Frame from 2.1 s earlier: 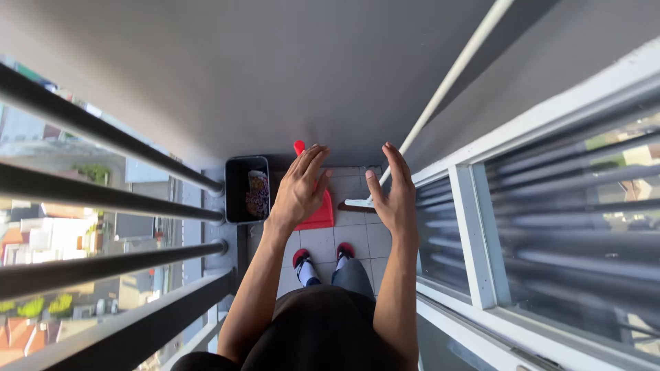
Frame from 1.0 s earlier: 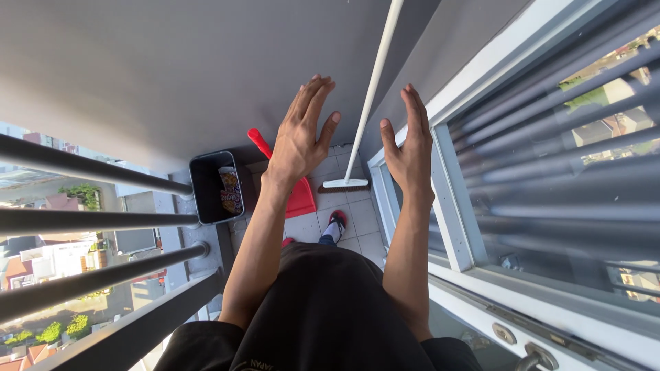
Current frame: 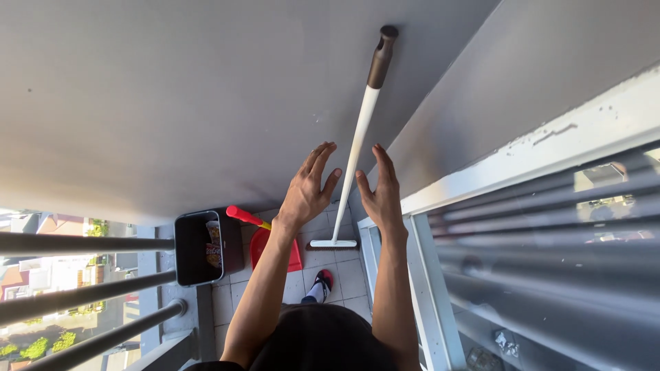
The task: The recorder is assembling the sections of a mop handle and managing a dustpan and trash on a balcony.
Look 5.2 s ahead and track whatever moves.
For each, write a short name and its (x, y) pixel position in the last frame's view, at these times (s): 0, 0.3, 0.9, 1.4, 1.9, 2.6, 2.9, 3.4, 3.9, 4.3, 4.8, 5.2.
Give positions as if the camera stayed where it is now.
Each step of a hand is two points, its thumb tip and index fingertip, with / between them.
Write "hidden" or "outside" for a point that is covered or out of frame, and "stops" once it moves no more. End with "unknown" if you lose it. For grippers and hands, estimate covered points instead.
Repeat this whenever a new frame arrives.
white broom with dark brown grip: (355, 155) (355, 155) (353, 160) (355, 173) (374, 200) (364, 253) (357, 272) (362, 323) outside outside outside outside
left hand: (341, 171)/(332, 146) (357, 156)/(344, 127) (376, 143)/(366, 117) (386, 156)/(381, 139) (411, 220)/(411, 198) outside/(398, 370) outside outside outside outside outside outside
right hand: (357, 170)/(376, 146) (355, 159)/(374, 135) (351, 159)/(357, 150) (360, 189)/(355, 177) (372, 231)/(373, 216) (343, 329)/(345, 322) outside/(351, 363) outside outside outside outside outside

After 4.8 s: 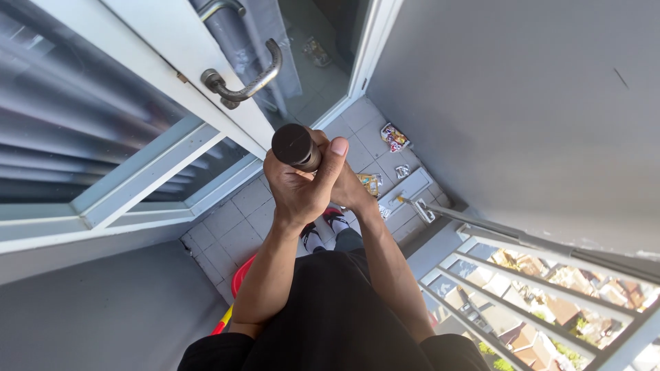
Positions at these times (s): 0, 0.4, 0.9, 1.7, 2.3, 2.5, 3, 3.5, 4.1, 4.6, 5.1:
white broom with dark brown grip: (309, 162) (333, 179) (383, 184) (415, 223) (416, 225) (423, 229) (425, 229) (437, 249) (420, 232) (415, 218) (406, 196)
left hand: (341, 144)/(328, 164) (371, 170)/(358, 181) (429, 182)/(411, 194) (477, 236)/(455, 244) (473, 248)/(448, 255) (474, 251)/(454, 257) (483, 258)/(457, 261) (496, 276)/(462, 275) (473, 259)/(444, 262) (464, 242)/(440, 246) (451, 216)/(426, 222)
right hand: (296, 179)/(298, 137) (321, 184)/(323, 168) (363, 192)/(368, 175) (384, 225)/(392, 209) (399, 225)/(407, 220) (402, 227)/(413, 219) (395, 226)/(402, 224) (410, 231)/(407, 231) (395, 227)/(404, 220) (387, 214)/(397, 208) (380, 197)/(396, 185)

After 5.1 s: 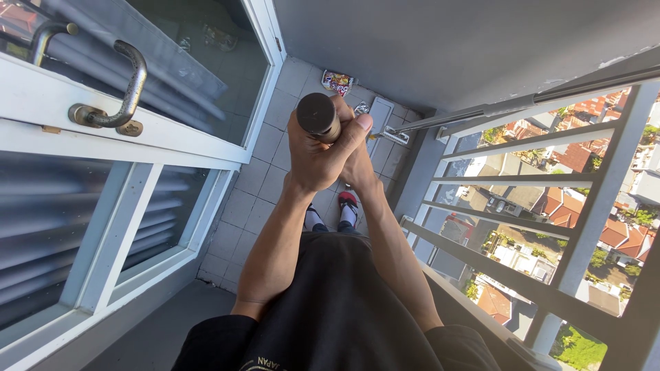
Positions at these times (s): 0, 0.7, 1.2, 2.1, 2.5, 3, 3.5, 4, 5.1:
white broom with dark brown grip: (326, 128) (324, 122) (313, 130) (342, 109) (355, 108) (330, 113) (317, 130) (320, 131) (290, 164)
left hand: (363, 121)/(346, 142) (354, 128)/(346, 133) (343, 121)/(325, 144) (380, 53)/(367, 85) (383, 53)/(375, 86) (356, 67)/(356, 100) (341, 93)/(340, 129) (348, 103)/(340, 131) (304, 135)/(307, 162)
right hand: (312, 143)/(321, 122) (300, 138)/(305, 124) (309, 135)/(313, 131) (333, 113)/(333, 107) (339, 111)/(342, 106) (320, 127)/(324, 123) (311, 141)/(312, 140) (311, 147)/(310, 144) (289, 168)/(290, 159)

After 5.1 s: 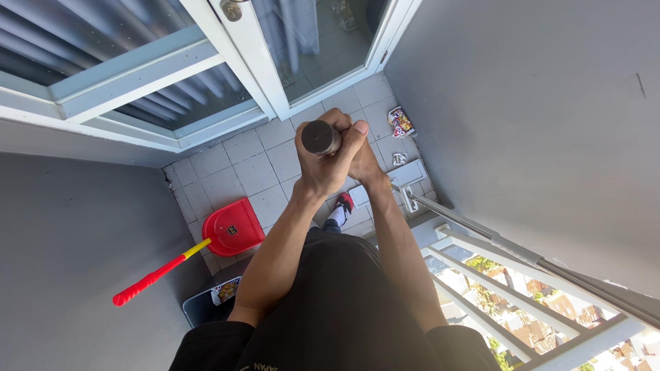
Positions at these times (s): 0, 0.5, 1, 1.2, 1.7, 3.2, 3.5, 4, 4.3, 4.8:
white broom with dark brown grip: (327, 141) (309, 147) (294, 151) (294, 149) (330, 139) (423, 105) (434, 102) (447, 109) (451, 109) (471, 106)
left hand: (363, 126)/(345, 149) (341, 133)/(327, 154) (322, 139)/(310, 162) (320, 141)/(306, 168) (365, 134)/(348, 152) (493, 82)/(471, 104) (498, 84)/(480, 102) (513, 89)/(490, 110) (520, 91)/(496, 111) (557, 93)/(523, 116)
right hand: (321, 145)/(326, 139) (302, 153)/(308, 146) (288, 161)/(295, 156) (285, 164)/(292, 158) (309, 154)/(313, 145) (411, 115)/(412, 108) (416, 118)/(421, 104) (422, 119)/(429, 111) (423, 116)/(427, 119) (432, 119)/(437, 112)

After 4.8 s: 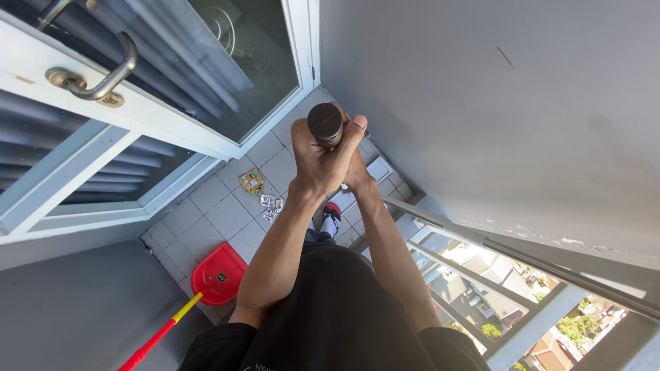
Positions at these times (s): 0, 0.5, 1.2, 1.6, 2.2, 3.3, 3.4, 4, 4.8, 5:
white broom with dark brown grip: (328, 134) (370, 134) (371, 115) (359, 110) (332, 112) (290, 128) (282, 130) (239, 146) (182, 184) (175, 196)
left hand: (362, 120)/(351, 144) (413, 134)/(394, 144) (412, 101)/(387, 127) (394, 93)/(375, 120) (362, 96)/(349, 122) (310, 108)/(302, 139) (299, 108)/(295, 136) (242, 123)/(246, 144) (166, 170)/(180, 191) (155, 187)/(171, 208)
right hand: (317, 146)/(323, 137) (342, 149)/(347, 139) (353, 131)/(362, 129) (337, 128)/(347, 127) (310, 140)/(320, 129) (280, 146)/(285, 138) (277, 152)/(282, 140) (248, 161)/(251, 147) (200, 202)/(200, 184) (193, 210)/(194, 194)

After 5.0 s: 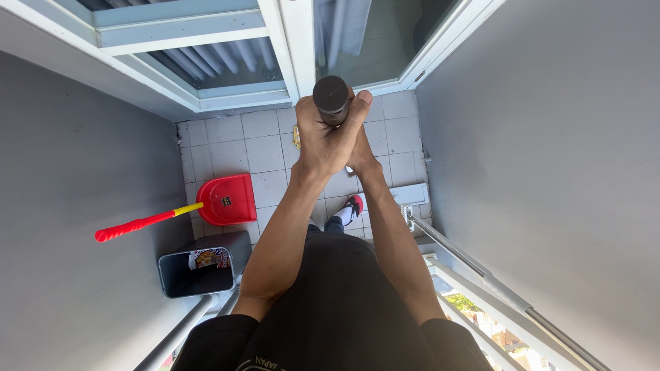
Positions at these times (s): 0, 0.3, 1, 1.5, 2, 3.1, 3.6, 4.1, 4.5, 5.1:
white broom with dark brown grip: (333, 113) (320, 118) (276, 128) (263, 128) (284, 135) (280, 155) (264, 157) (258, 150) (245, 152) (248, 151)
left hand: (368, 97)/(357, 123) (350, 103)/(340, 131) (296, 117)/(296, 134) (277, 116)/(275, 134) (300, 124)/(297, 131) (300, 142)/(298, 169) (281, 146)/(278, 164) (267, 148)/(263, 162) (259, 148)/(257, 170) (266, 142)/(260, 164)
right hand: (314, 134)/(323, 121) (300, 142)/(310, 129) (266, 148)/(276, 130) (255, 152)/(260, 132) (269, 160)/(273, 140) (269, 172)/(272, 161) (251, 175)/(255, 163) (249, 179)/(253, 167) (242, 174)/(246, 162) (259, 162)/(262, 163)

